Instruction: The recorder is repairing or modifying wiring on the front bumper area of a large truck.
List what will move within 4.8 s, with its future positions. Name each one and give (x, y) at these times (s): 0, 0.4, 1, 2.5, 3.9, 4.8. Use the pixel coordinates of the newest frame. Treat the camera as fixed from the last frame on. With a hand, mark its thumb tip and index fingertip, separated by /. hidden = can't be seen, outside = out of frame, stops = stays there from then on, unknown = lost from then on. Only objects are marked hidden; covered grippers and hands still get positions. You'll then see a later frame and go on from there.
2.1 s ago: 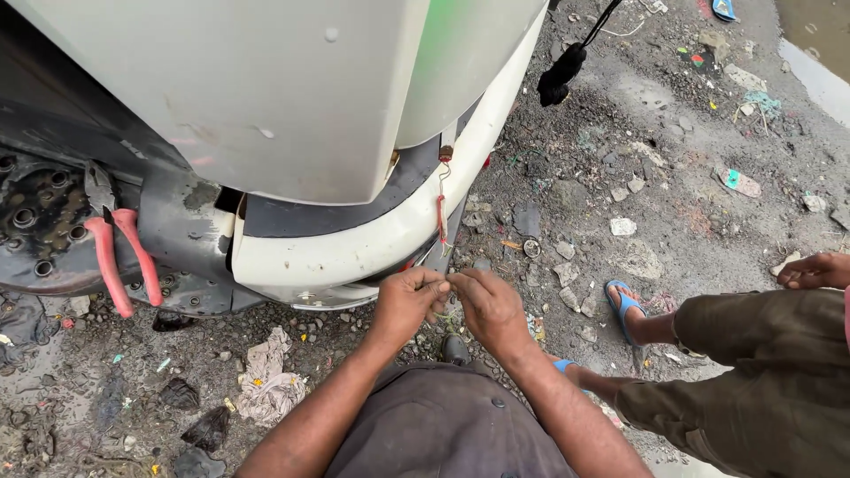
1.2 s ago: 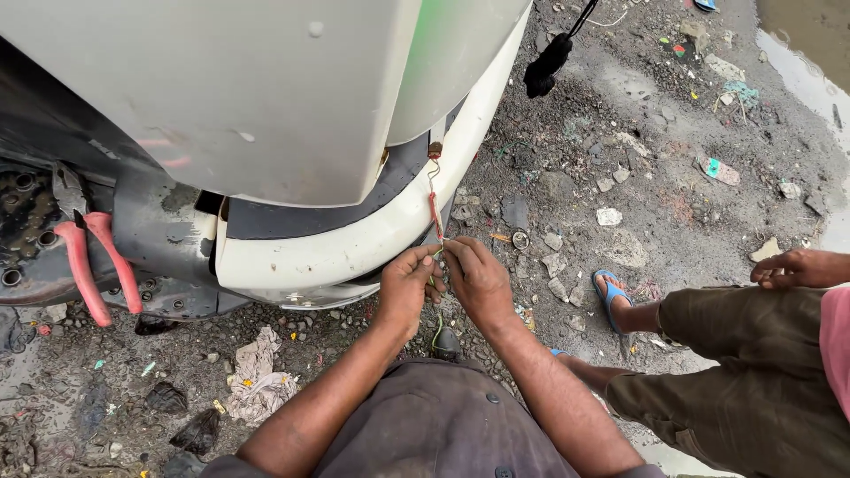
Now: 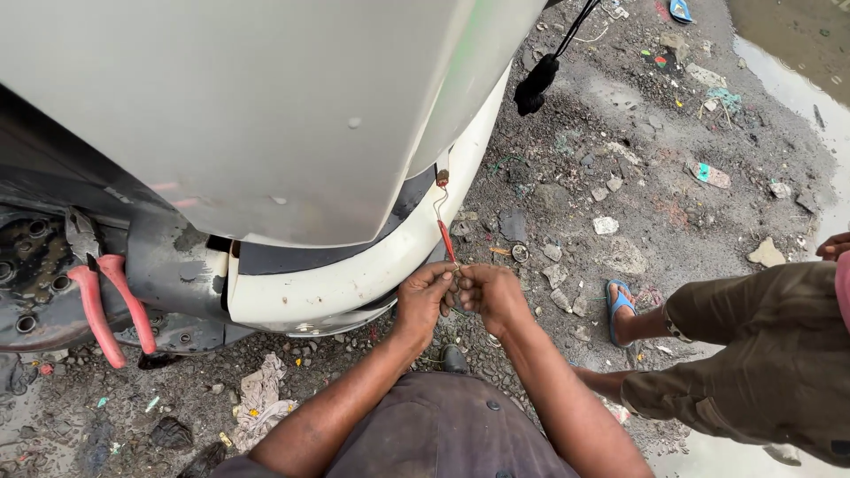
red and white LED module string: (445, 235) (440, 230) (441, 235) (407, 220) (437, 229) (437, 228)
left hand: (449, 275)/(458, 268) (449, 276)/(458, 267) (450, 278)/(457, 271) (397, 256)/(408, 253) (442, 270)/(451, 260) (444, 271)/(452, 261)
right hand: (468, 268)/(465, 280) (476, 275)/(472, 259) (471, 272)/(469, 270) (448, 275)/(459, 262) (462, 267)/(463, 271) (466, 263)/(455, 285)

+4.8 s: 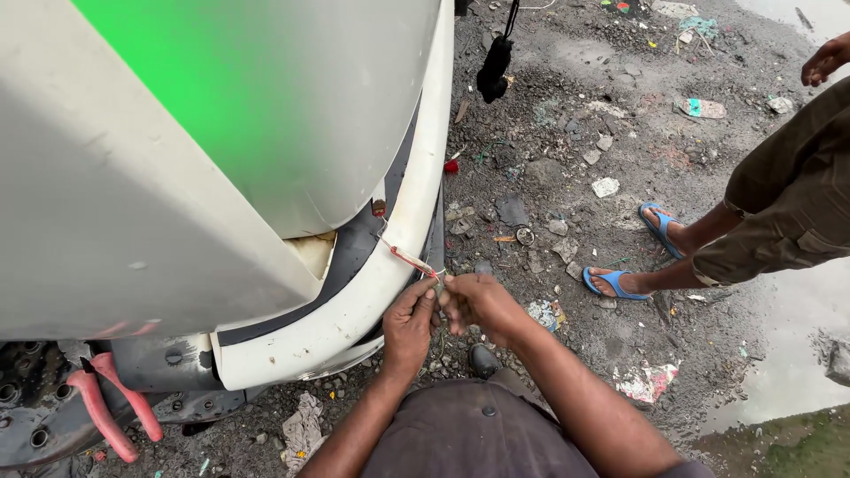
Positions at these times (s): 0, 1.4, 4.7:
red and white LED module string: (406, 258) (423, 271) (419, 254)
thin yellow-green wire: (441, 332) (473, 304) (438, 283)
left hand: (432, 295)/(437, 281) (439, 313)/(449, 312) (440, 382)/(419, 360)
right hand: (450, 279)/(446, 305) (452, 295)/(452, 307) (509, 186)/(491, 185)

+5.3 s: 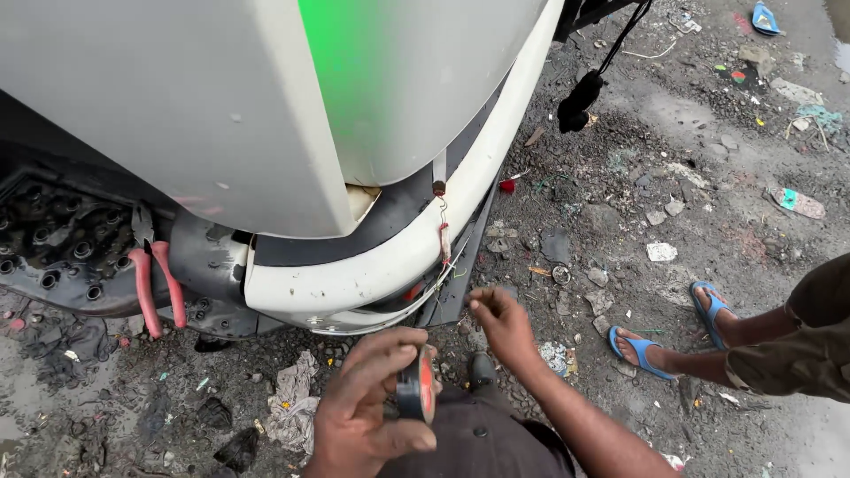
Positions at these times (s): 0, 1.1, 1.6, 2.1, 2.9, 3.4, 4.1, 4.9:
red and white LED module string: (444, 238) (446, 244) (445, 246) (457, 250) (456, 245) (458, 249) (449, 255) (448, 255)
black electrical tape roll: (416, 386) hidden (474, 325) (461, 297) (464, 296) (457, 295) (461, 297) (467, 266)
thin yellow-green wire: (448, 271) (475, 290) (456, 281) (490, 297) (475, 277) (446, 281) hidden hidden
left hand: (432, 417)/(420, 334) outside/(719, 128) (488, 336)/(477, 309) (476, 308)/(474, 289) (474, 310)/(473, 296) (469, 314)/(461, 291) (472, 314)/(471, 307) (459, 287)/(458, 283)
right hand: (470, 305)/(469, 299) (463, 274)/(461, 285) (472, 278)/(462, 274) (479, 280)/(475, 268) (483, 270)/(482, 274) (480, 284)/(479, 281) (478, 287)/(475, 276) (472, 294)/(474, 307)

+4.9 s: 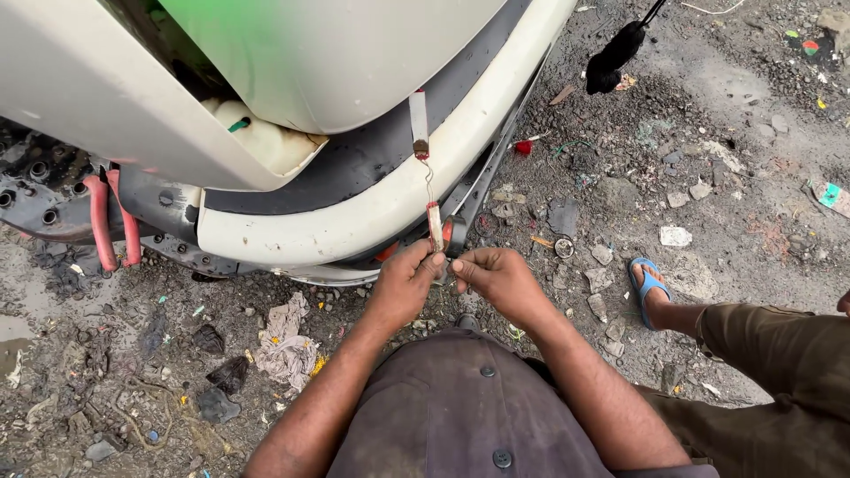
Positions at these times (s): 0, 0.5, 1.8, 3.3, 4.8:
red and white LED module string: (434, 220) (428, 220) (426, 208) (420, 228) (418, 236)
black electrical tape roll: (454, 235) (456, 235) (442, 261) (451, 277) (450, 275)
thin yellow-green wire: hidden (498, 321) (416, 245) (427, 302) (476, 316)
left hand: (442, 257)/(442, 252) (443, 278)/(445, 274) (437, 265)/(427, 261) (429, 263)/(432, 250) (428, 268)/(436, 270)
right hand: (455, 265)/(455, 279) (460, 255)/(455, 269) (456, 245)/(459, 237) (446, 269)/(445, 254) (438, 273)/(435, 273)

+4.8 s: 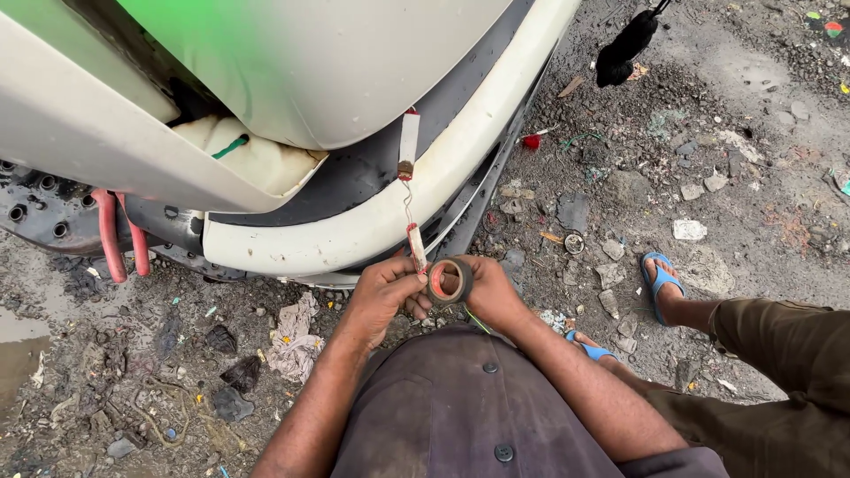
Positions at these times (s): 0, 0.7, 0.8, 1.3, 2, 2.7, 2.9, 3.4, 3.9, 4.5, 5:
red and white LED module string: (416, 242) (411, 235) (414, 234) (417, 237) (427, 225) (427, 235) (425, 238) (413, 223) (401, 238) (416, 235) (413, 226)
black electrical tape roll: (449, 280) (442, 248) (442, 251) (443, 251) (444, 250) (421, 258) (415, 260) (402, 265) (390, 289) (414, 302) (436, 276)
thin yellow-green wire: (475, 321) hidden hidden hidden (474, 312) (413, 264) (413, 263) (405, 254) (453, 316) (436, 311) hidden
left hand: (426, 275)/(434, 276) (425, 269)/(422, 261) (425, 268)/(423, 265) (424, 276)/(419, 262) (427, 282)/(424, 256) (440, 288)/(427, 275) (436, 290)/(423, 280) (419, 283)/(403, 274) (407, 295)/(389, 270) (414, 271)/(411, 269) (414, 257)/(412, 262)
right hand: (436, 279)/(434, 278) (438, 278)/(446, 283) (437, 279)/(444, 279) (438, 277)/(443, 276) (448, 268)/(445, 277) (440, 274)/(440, 264) (440, 271)/(442, 267) (431, 257)/(429, 250) (413, 270)/(410, 269) (421, 280)/(420, 275) (440, 267)/(431, 259)

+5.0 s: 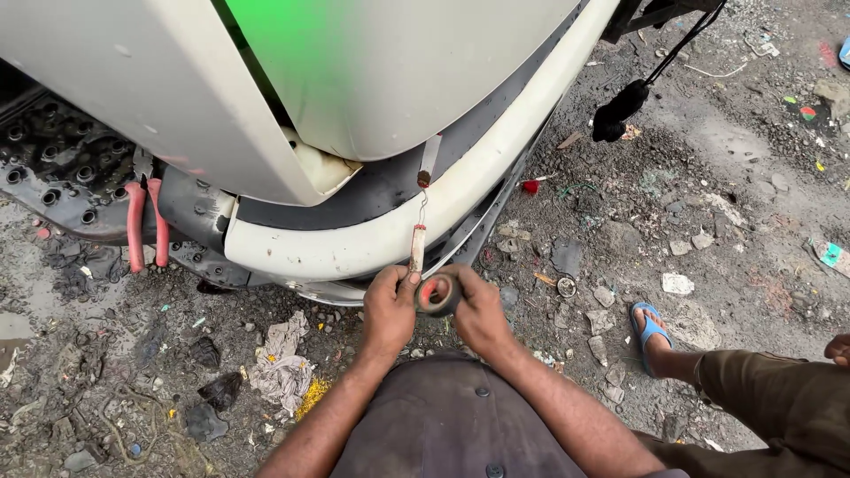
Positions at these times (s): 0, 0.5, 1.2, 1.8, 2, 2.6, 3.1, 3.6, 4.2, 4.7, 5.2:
red and white LED module string: (418, 244) (418, 243) (424, 245) (427, 242) (426, 245) (427, 246) (431, 250) (436, 247) (433, 237) (447, 251) (436, 248)
black electrical tape roll: (437, 293) (431, 274) (430, 294) (427, 303) (423, 308) (413, 313) (412, 319) (419, 318) hidden hidden hidden
thin yellow-green wire: hidden hidden (440, 330) (441, 334) (441, 332) (439, 315) (437, 309) (443, 306) (452, 303) (463, 324) (440, 294)
left hand: (417, 274)/(414, 279) (416, 276)/(412, 277) (431, 297)/(428, 288) (436, 319)/(420, 319) (433, 323)/(419, 322) (427, 326)/(411, 286) (424, 335)/(414, 289) (439, 323)/(419, 301) (398, 302)/(403, 293) (428, 301)/(434, 269) (435, 303)/(439, 305)
right hand: (441, 285)/(434, 277) (441, 287)/(439, 250) (433, 282)/(431, 279) (429, 280)/(432, 280) (428, 282)/(428, 285) (424, 289)/(424, 292) (424, 297)/(423, 295) (421, 290)/(425, 292) (440, 274)/(435, 278) (451, 295)/(448, 295) (454, 294)/(453, 285)

